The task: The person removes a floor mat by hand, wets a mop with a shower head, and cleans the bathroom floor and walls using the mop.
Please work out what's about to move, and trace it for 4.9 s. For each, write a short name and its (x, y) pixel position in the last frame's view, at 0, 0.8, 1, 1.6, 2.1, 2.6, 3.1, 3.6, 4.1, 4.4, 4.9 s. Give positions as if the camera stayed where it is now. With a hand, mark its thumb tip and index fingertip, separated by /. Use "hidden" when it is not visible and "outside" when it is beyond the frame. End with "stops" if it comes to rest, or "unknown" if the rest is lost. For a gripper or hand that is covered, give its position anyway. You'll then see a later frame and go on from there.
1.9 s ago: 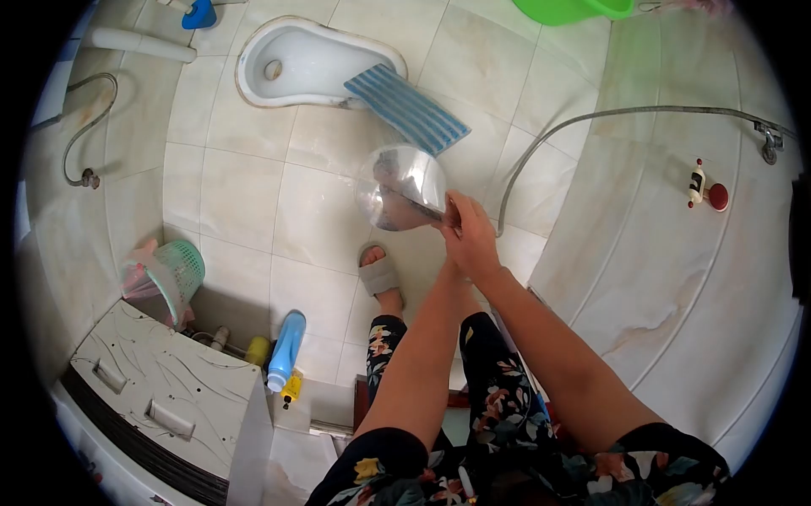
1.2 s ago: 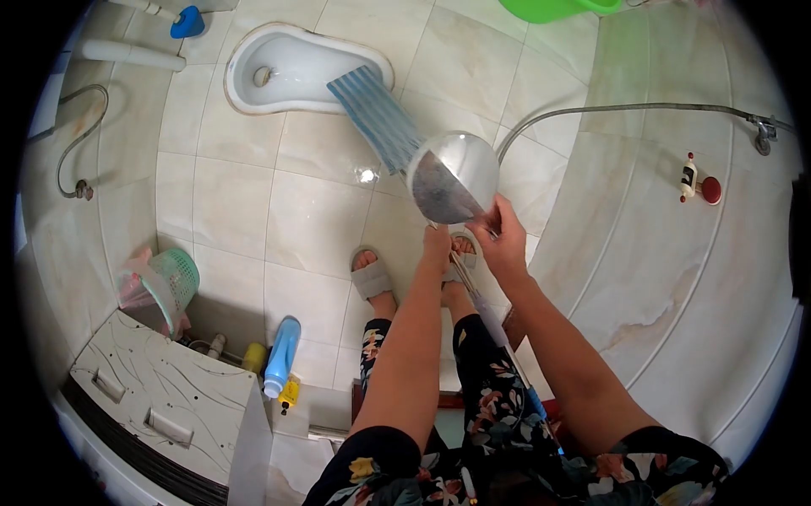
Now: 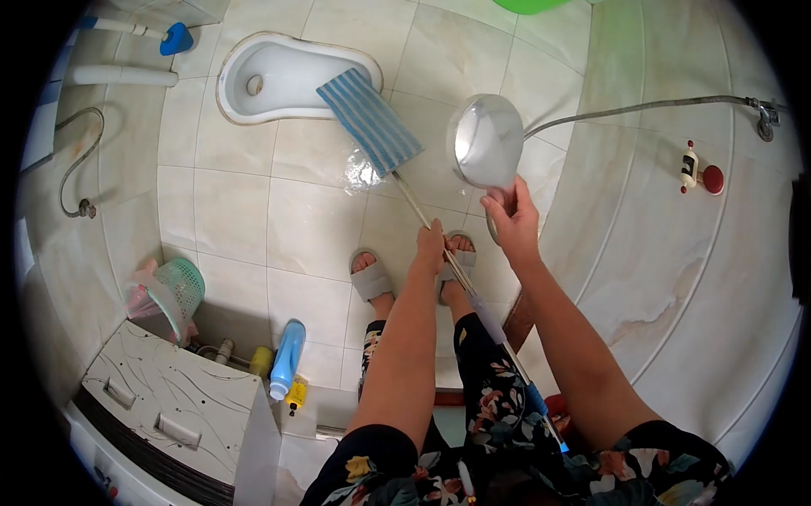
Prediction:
chrome shower head with hose: (487, 142) (530, 155) (526, 153) (472, 134) (461, 117) (429, 120) (418, 140) (454, 178) (452, 174) (469, 196) (462, 202)
right hand: (486, 201)/(498, 177) (517, 206)/(522, 201) (512, 206)/(519, 197) (474, 192)/(486, 171) (464, 174)/(479, 153) (444, 177)/(459, 160) (433, 197)/(446, 175) (462, 226)/(478, 220) (459, 226)/(472, 215) (476, 243)/(491, 230) (470, 249)/(486, 236)

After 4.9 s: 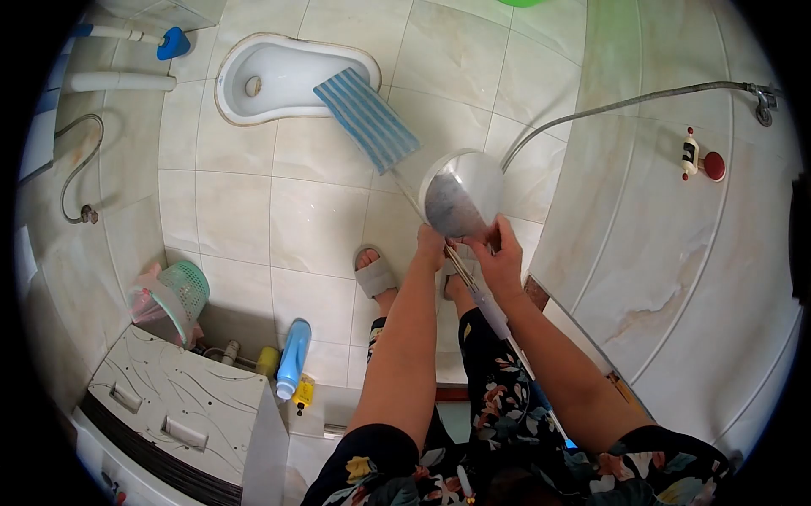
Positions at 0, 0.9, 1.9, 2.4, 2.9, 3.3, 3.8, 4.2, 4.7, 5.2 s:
chrome shower head with hose: (463, 194) (415, 141) (506, 111) (677, 65) hidden hidden (692, 96) (703, 123) (693, 125) (707, 121)
left hand: (442, 218)/(447, 223) (438, 216)/(442, 228) (438, 214)/(441, 224) (437, 213)/(438, 223) (428, 210)/(432, 223) stops
right hand: (472, 241)/(487, 228) (434, 196)/(449, 180) (538, 171)/(548, 141) (704, 125)/(702, 82) unknown

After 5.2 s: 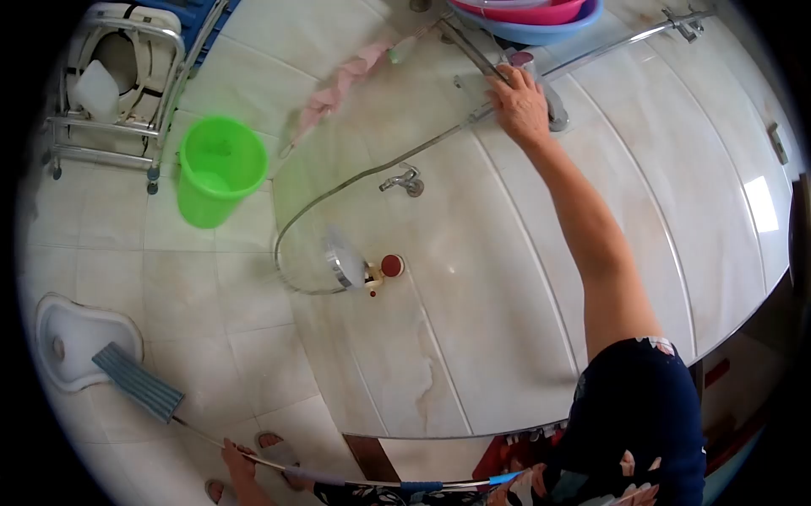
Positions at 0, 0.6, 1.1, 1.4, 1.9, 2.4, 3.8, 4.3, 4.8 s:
blue flat mop with metal handle: (213, 441) (213, 443) (218, 446) (212, 441) (204, 447) (215, 470) hidden hidden hidden
left hand: (225, 436)/(233, 444) (222, 437)/(231, 443) (229, 451)/(235, 449) (225, 440)/(234, 446) (223, 440)/(230, 446) (242, 466)/(253, 471) unknown
right hand: (501, 95)/(496, 75) (506, 105)/(496, 83) (503, 104)/(484, 84) (512, 112)/(503, 89) outside/(459, 492) outside outside outside outside

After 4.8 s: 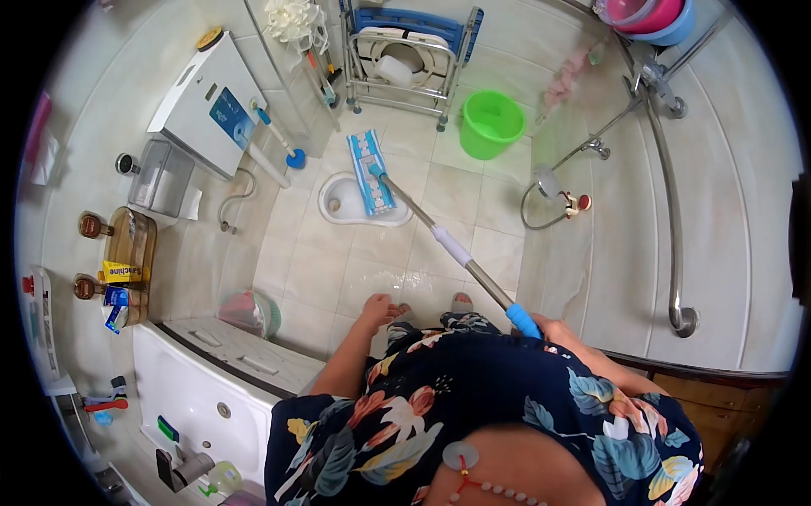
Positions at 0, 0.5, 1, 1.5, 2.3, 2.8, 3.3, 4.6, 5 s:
blue flat mop with metal handle: (435, 229) (449, 254) (487, 230) (514, 262) (562, 313) (605, 362) (612, 370) (556, 368) (573, 374)
left hand: (391, 295)/(393, 300) (475, 256)/(478, 265) (473, 210)/(475, 214) (506, 248)/(508, 252) (553, 295)/(550, 300) (582, 340)/(579, 345) (599, 356)/(592, 360) (534, 348)/(528, 355) (555, 352)/(549, 356)
right hand: (524, 343)/(526, 325) (549, 365)/(558, 334) (617, 339)/(634, 303) (711, 379)/(711, 330) unknown

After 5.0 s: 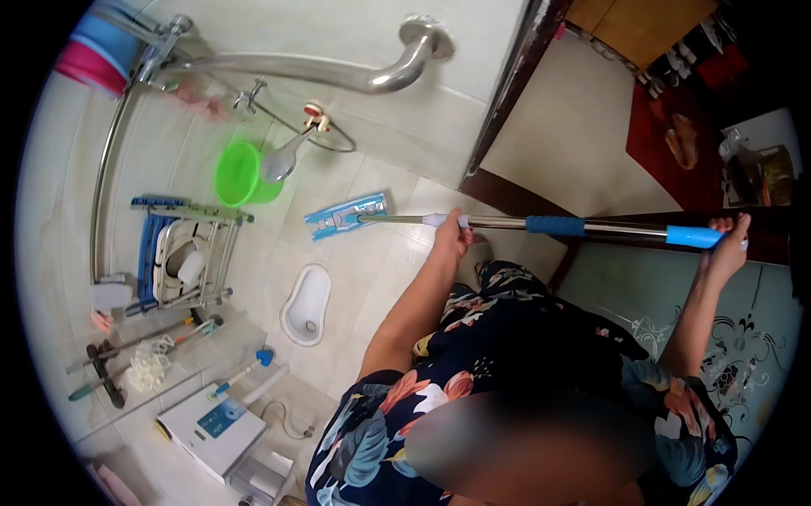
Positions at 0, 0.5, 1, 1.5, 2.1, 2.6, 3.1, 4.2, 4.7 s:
blue flat mop with metal handle: (471, 221) (504, 192) (510, 187) (514, 203) (521, 189) (471, 171) (419, 161) (419, 166) (427, 164)
left hand: (457, 206)/(461, 214) (485, 184)/(486, 193) (494, 182)/(494, 192) (503, 193)/(505, 199) (519, 181)/(520, 186) (475, 153)/(477, 161) (431, 135)/(437, 149) (432, 141)/(431, 158) (437, 141)/(435, 158)
right hand: (745, 215)/(736, 212) (745, 237)/(733, 242) (767, 254)/(762, 229) unknown

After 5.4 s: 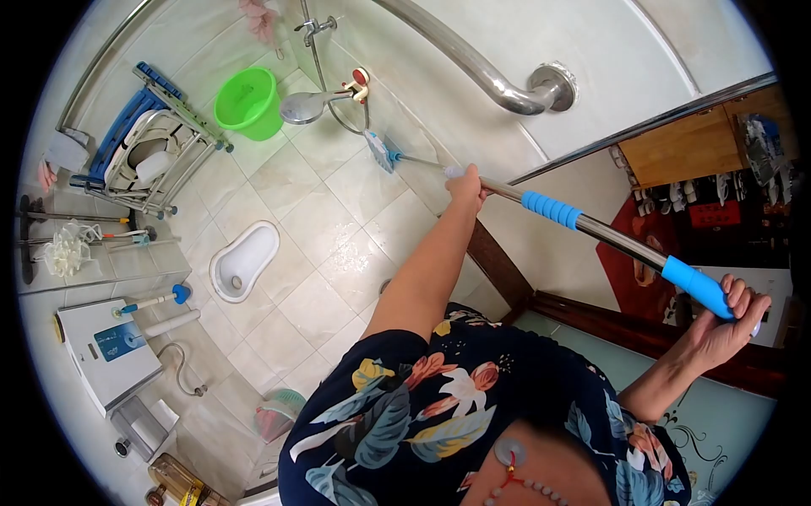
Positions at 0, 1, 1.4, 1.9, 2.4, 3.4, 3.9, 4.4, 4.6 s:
blue flat mop with metal handle: (488, 185) (498, 192) (510, 198) (513, 202) (528, 223) (538, 236) (539, 239) (540, 242) (545, 249)
left hand: (474, 166)/(460, 179) (481, 174)/(470, 186) (495, 185)/(484, 193) (496, 188)/(495, 197) (516, 204)/(515, 217) (523, 218)/(524, 230) (523, 218)/(524, 231) (524, 219)/(525, 234) (531, 228)/(529, 240)
right hand: (764, 301)/(746, 316) (764, 316)/(744, 332) (772, 319)/(753, 336) (772, 319)/(754, 337) (781, 335)/(764, 353) (770, 350)/(753, 370) (768, 353)/(751, 373) (769, 357)/(752, 377) (771, 367)/(756, 385)

